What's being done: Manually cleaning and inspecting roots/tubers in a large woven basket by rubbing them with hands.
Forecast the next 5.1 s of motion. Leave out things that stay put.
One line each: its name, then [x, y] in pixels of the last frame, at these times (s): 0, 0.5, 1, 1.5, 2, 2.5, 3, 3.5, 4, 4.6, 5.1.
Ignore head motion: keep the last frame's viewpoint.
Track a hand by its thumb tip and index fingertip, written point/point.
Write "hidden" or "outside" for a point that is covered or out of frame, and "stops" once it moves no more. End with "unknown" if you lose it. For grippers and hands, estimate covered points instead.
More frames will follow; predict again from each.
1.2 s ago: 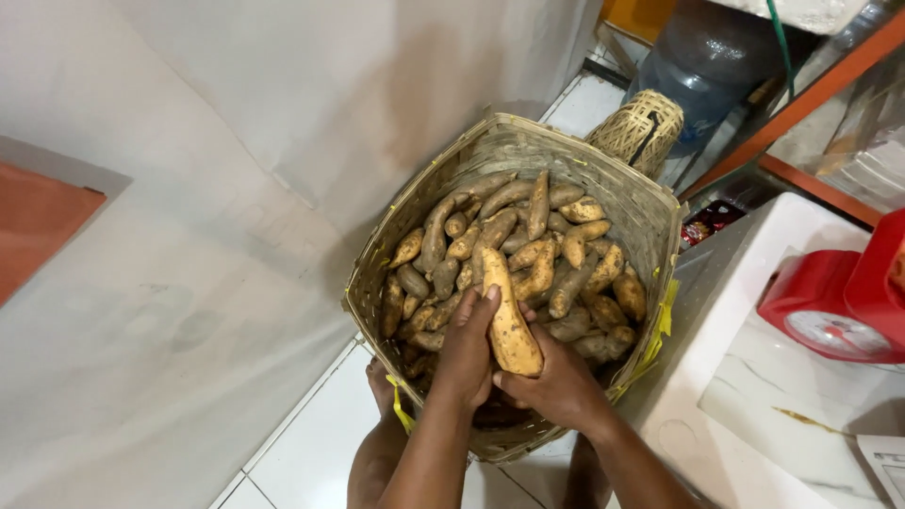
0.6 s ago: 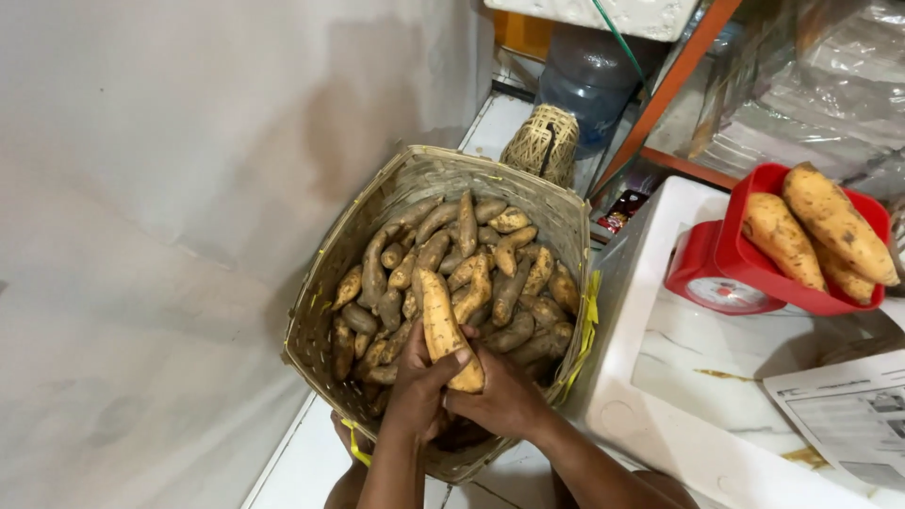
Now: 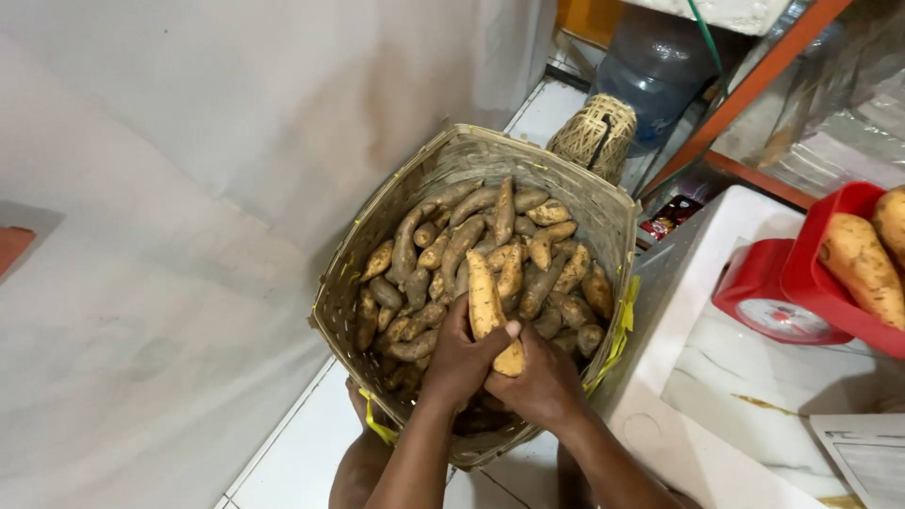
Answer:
long yellow-orange sweet potato: [491, 314] [490, 344] [470, 321] [482, 323] [480, 335] [461, 360] [471, 343] [463, 356] [451, 331] [452, 348] [446, 354]
left hand: [515, 323]/[497, 292] [492, 338]/[490, 290] [473, 317]/[454, 269] [487, 316]/[459, 278] [498, 322]/[472, 277] [428, 294]/[450, 285] [442, 296]/[493, 314] [426, 294]/[468, 309] [458, 305]/[442, 304] [401, 284]/[447, 304] [401, 285]/[449, 316]
right hand: [489, 372]/[500, 340] [501, 384]/[485, 372] [482, 368]/[505, 307] [494, 365]/[511, 303] [497, 354]/[497, 303] [467, 394]/[476, 333] [468, 382]/[483, 314] [469, 390]/[475, 326] [481, 359]/[472, 344] [478, 367]/[471, 366] [468, 381]/[469, 372]

